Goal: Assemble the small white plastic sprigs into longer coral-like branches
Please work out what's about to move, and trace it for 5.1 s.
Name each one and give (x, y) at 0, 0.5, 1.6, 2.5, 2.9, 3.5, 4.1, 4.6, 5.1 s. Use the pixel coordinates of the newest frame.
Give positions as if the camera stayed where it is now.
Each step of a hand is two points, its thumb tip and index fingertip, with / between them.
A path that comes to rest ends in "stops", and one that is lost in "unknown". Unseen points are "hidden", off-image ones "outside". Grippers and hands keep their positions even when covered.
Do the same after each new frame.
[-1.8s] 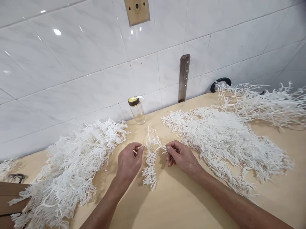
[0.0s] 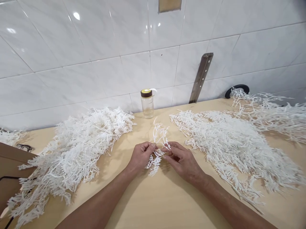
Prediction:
white plastic branch with sprigs: (158, 149) (156, 146) (159, 143) (167, 151) (164, 150) (165, 149) (167, 151) (167, 150) (160, 147)
left hand: (158, 144)/(158, 150) (157, 142)/(156, 150) (162, 151)/(157, 149) (164, 153)/(163, 155) (161, 147)/(159, 152) (164, 151)/(161, 158) (165, 154)/(163, 161) (166, 155)/(163, 161) (163, 153)/(163, 156)
right hand: (165, 156)/(161, 152) (167, 151)/(166, 155) (166, 156)/(164, 153) (168, 153)/(164, 153) (167, 156)/(166, 158) (169, 151)/(169, 155) (172, 144)/(171, 154) (167, 150)/(161, 142) (164, 142)/(162, 150)

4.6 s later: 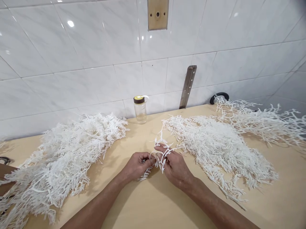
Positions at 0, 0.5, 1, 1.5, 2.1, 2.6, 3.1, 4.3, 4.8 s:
white plastic branch with sprigs: (159, 155) (152, 153) (150, 148) (151, 149) (153, 153) (154, 155) (153, 156) stops
left hand: (158, 160)/(155, 166) (155, 158)/(156, 161) (151, 148)/(148, 155) (150, 149)/(151, 156) (151, 152)/(150, 157) (156, 161)/(157, 162) (156, 157)/(157, 162) (155, 156)/(153, 161) (157, 156)/(152, 162)
right hand: (159, 155)/(153, 148) (157, 147)/(155, 156) (159, 153)/(156, 148) (157, 155)/(156, 157) (160, 148)/(158, 153) (160, 150)/(160, 154) (160, 151)/(158, 155) (157, 158)/(157, 154) (157, 159)/(157, 155)

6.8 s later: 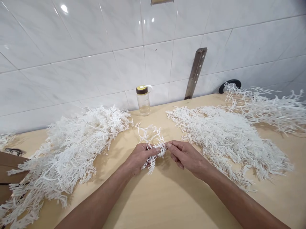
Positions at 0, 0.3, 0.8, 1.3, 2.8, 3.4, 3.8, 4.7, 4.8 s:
right hand: (167, 144)/(168, 155) (166, 148)/(166, 154) (167, 151)/(169, 156) (168, 149)/(169, 152) (165, 152)/(164, 153) (166, 149)/(169, 151) (161, 149)/(162, 152) (167, 149)/(168, 149) (167, 148)/(169, 150)

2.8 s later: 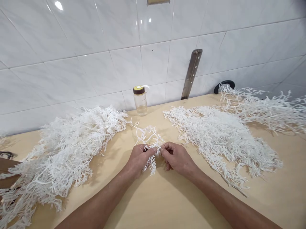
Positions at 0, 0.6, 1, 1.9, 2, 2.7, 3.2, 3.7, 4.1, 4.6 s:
left hand: (160, 147)/(152, 154) (158, 144)/(151, 153) (160, 145)/(154, 153) (159, 146)/(152, 154) (159, 145)/(152, 154) (159, 145)/(153, 152) (163, 147)/(155, 154) (156, 141)/(154, 150) (157, 142)/(152, 151) (158, 144)/(152, 150)
right hand: (162, 152)/(161, 153) (163, 149)/(166, 151) (158, 149)/(159, 152) (164, 149)/(165, 149) (164, 148)/(166, 150) (156, 149)/(157, 154) (159, 153)/(160, 154) (163, 150)/(166, 151) (159, 150)/(159, 151) (156, 149)/(156, 150)

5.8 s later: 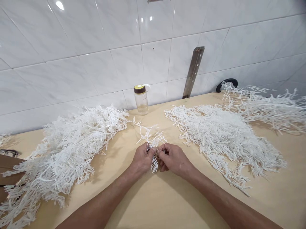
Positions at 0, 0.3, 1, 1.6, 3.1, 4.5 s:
white plastic branch with sprigs: (153, 144) (149, 141) (149, 142) (152, 143) (152, 146) (156, 150)
left hand: (159, 146)/(154, 152) (157, 142)/(152, 151) (156, 141)/(155, 146) (159, 143)/(156, 149) (161, 146)/(156, 152) (164, 160)/(160, 160)
right hand: (159, 154)/(160, 155) (170, 145)/(172, 146) (171, 141)/(170, 140) (157, 145)/(158, 151) (157, 151)/(158, 150) (164, 152)/(164, 151)

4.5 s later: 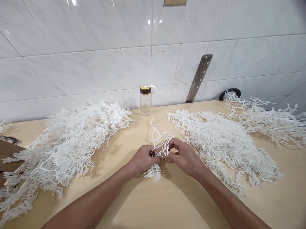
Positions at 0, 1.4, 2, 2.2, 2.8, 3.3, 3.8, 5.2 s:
white plastic branch with sprigs: (158, 150) (160, 145) (159, 144) (159, 144) (159, 146) (158, 145) stops
left hand: (166, 161)/(162, 160) (164, 151)/(159, 151) (162, 146)/(158, 150) (162, 145)/(158, 151) (164, 147)/(157, 151) (163, 146)/(158, 152) (162, 145)/(156, 151) (159, 145)/(155, 151)
right hand: (166, 153)/(165, 151) (165, 146)/(169, 153) (163, 147)/(166, 155) (163, 149)/(165, 155) (169, 149)/(170, 154) (166, 149)/(168, 157) stops

